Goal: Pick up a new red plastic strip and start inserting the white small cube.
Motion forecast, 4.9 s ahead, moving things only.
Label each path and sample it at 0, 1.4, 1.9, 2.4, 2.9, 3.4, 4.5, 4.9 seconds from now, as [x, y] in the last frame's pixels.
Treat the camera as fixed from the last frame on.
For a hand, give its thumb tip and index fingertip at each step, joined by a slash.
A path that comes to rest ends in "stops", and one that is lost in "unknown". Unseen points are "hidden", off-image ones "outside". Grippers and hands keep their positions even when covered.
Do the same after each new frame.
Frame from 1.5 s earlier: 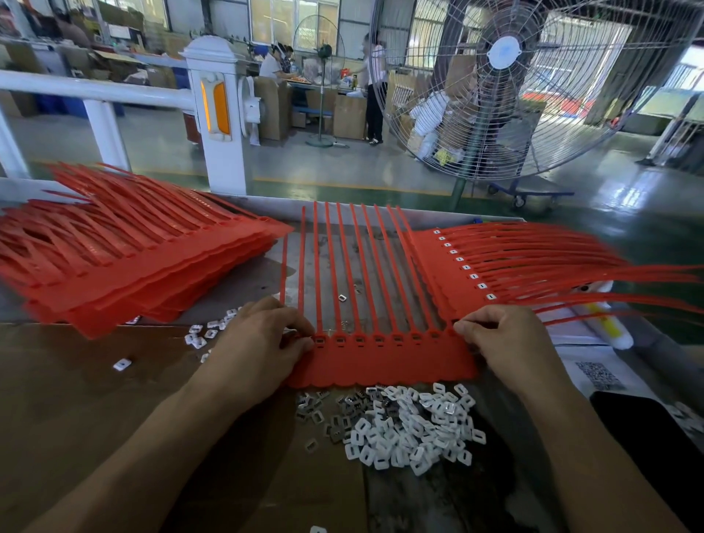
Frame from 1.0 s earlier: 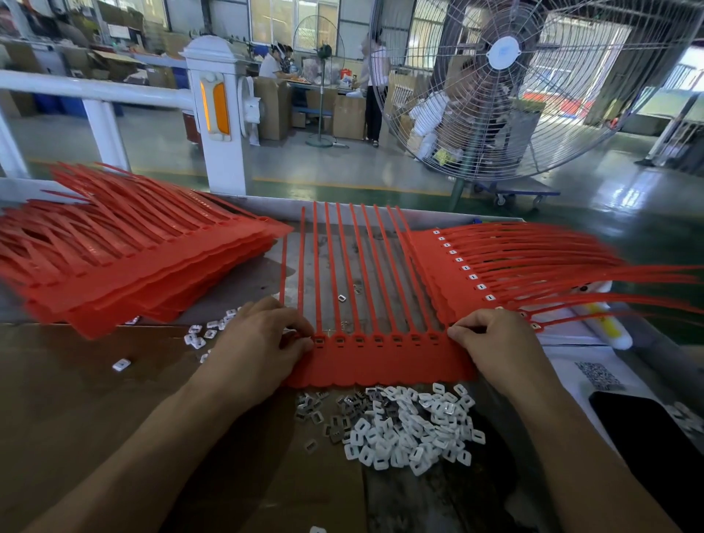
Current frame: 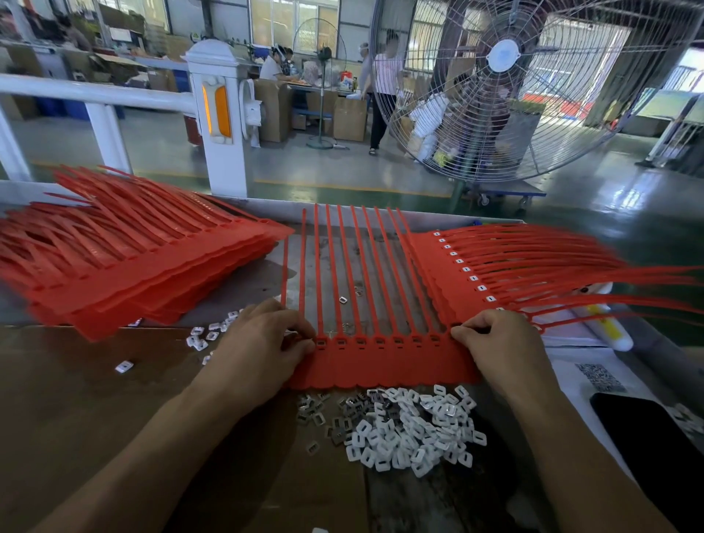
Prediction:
small white slotted insert: hidden [390, 371] [348, 327] [342, 326] [340, 326] hidden [280, 338] hidden
left hand: [314, 339]/[317, 331] [313, 336]/[313, 327] [323, 324]/[327, 320] [342, 332]/[346, 319] [338, 331]/[347, 318] [297, 308]/[293, 306] [279, 320]/[281, 323] [284, 327]/[273, 328]
right hand: [451, 324]/[455, 332] [385, 380]/[396, 379] [348, 329]/[345, 340] [344, 328]/[335, 332] [344, 322]/[338, 334] [361, 314]/[351, 322] [357, 321]/[351, 327] [357, 323]/[348, 322]

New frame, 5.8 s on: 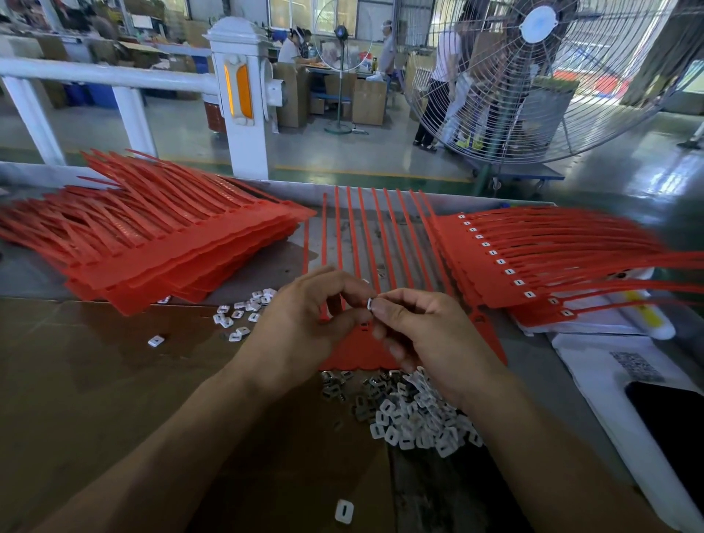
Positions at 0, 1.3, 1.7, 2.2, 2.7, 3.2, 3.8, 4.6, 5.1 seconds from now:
small white slotted insert: [371, 303] [368, 306] [325, 318] [325, 321] hidden hidden [327, 324] stops
small white slotted insert: hidden hidden hidden hidden hidden hidden [381, 312] [346, 315] [343, 325]
left hand: [368, 314]/[372, 304] [372, 315]/[371, 303] [329, 312]/[328, 306] [328, 313]/[329, 302] [318, 319]/[336, 310] [319, 327]/[339, 311] [315, 318]/[335, 310] [324, 321]/[318, 306] [324, 322]/[319, 311]
right hand: [373, 302]/[366, 313] [378, 301]/[365, 311] [400, 306]/[381, 292] [392, 306]/[375, 294] [393, 309]/[383, 295] [387, 305]/[377, 298] [376, 319]/[369, 291] [348, 306]/[341, 302] [344, 313]/[337, 308]

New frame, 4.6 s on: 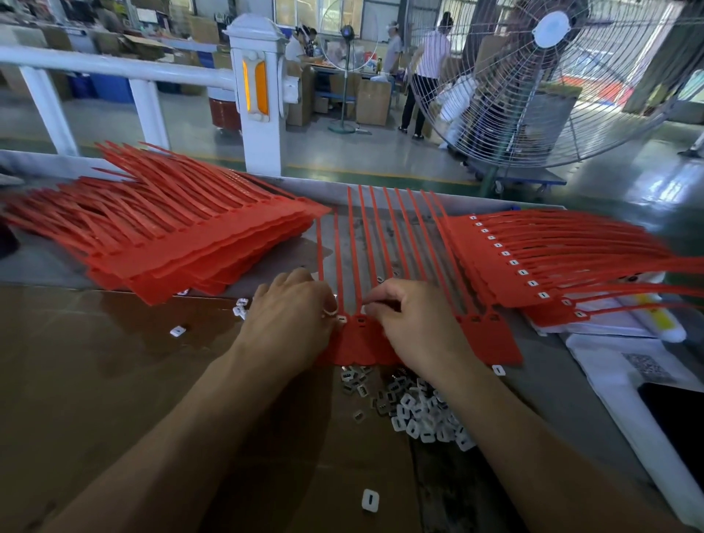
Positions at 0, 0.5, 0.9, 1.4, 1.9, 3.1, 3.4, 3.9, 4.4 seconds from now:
small white slotted insert: hidden hidden hidden hidden hidden [420, 312] [402, 311] [389, 313] [382, 319]
right hand: [367, 300]/[359, 296] [362, 307]/[354, 302] [378, 311]/[359, 299] [372, 315]/[348, 307] [407, 355]/[405, 350] [422, 311]/[410, 304] [406, 310]/[397, 305] [387, 298]/[387, 307] [376, 306]/[381, 306]

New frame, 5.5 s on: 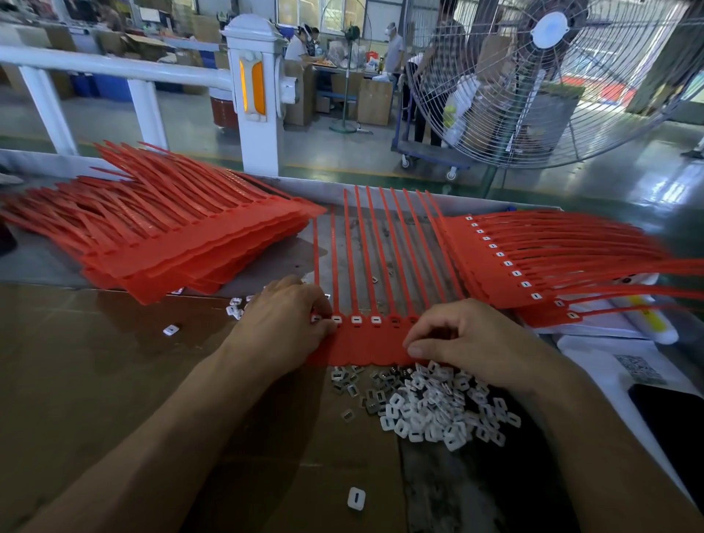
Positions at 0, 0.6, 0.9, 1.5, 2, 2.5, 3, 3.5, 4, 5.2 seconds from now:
small white slotted insert: hidden [418, 366] [412, 346] [401, 311] [395, 317] stops
small white slotted insert: hidden hidden hidden hidden hidden hidden hidden [410, 372] [408, 364] [417, 315]
right hand: [405, 348]/[401, 345] [417, 370]/[420, 362] [416, 326]/[414, 322] [404, 304]/[404, 310] [396, 303]/[394, 308] [406, 316]/[390, 311] [406, 328]/[386, 314] [412, 375]/[408, 360] [406, 365]/[406, 359] [415, 306]/[417, 311]

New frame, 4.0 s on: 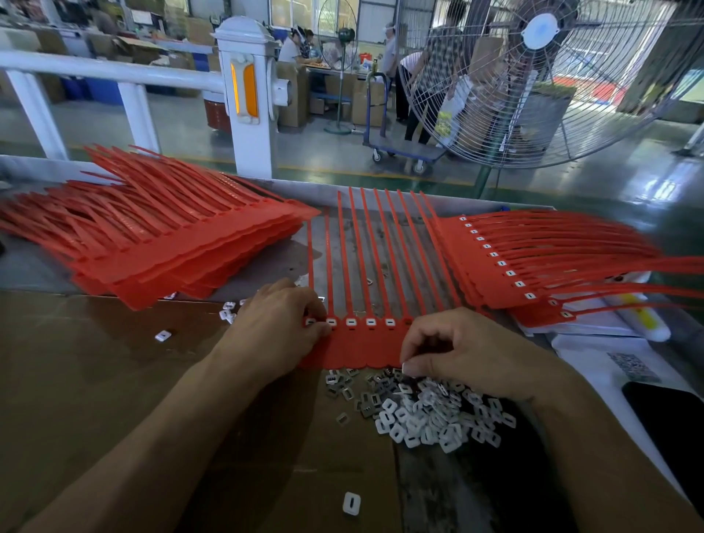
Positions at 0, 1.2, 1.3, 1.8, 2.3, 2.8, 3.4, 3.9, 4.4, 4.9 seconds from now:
small white slotted insert: [404, 367] [412, 317] [412, 316] [409, 323] stops
small white slotted insert: hidden hidden hidden hidden hidden hidden [410, 374] [412, 374] [434, 316] [428, 321]
right hand: [401, 368]/[402, 362] [410, 308]/[412, 313] [411, 307]/[412, 313] [411, 311]/[408, 316] [422, 316]/[409, 318] [421, 320]/[405, 323] [409, 378]/[414, 369] [412, 366]/[417, 368] [435, 301]/[436, 321] [426, 307]/[430, 321]

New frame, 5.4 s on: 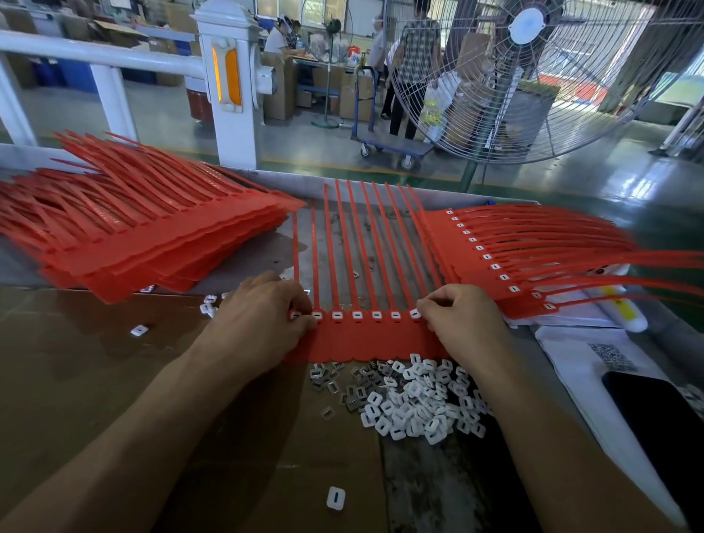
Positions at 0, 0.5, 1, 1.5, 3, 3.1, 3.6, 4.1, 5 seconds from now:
small white slotted insert: hidden hidden hidden hidden hidden [429, 297] [438, 297] [435, 311] [434, 312]
right hand: [419, 299]/[418, 307] [414, 302]/[418, 309] [415, 304]/[419, 307] [414, 317]/[420, 323] [425, 304]/[426, 299] [433, 295]/[428, 291] [441, 293]/[441, 299] [435, 296]/[438, 310] [435, 299]/[437, 311]

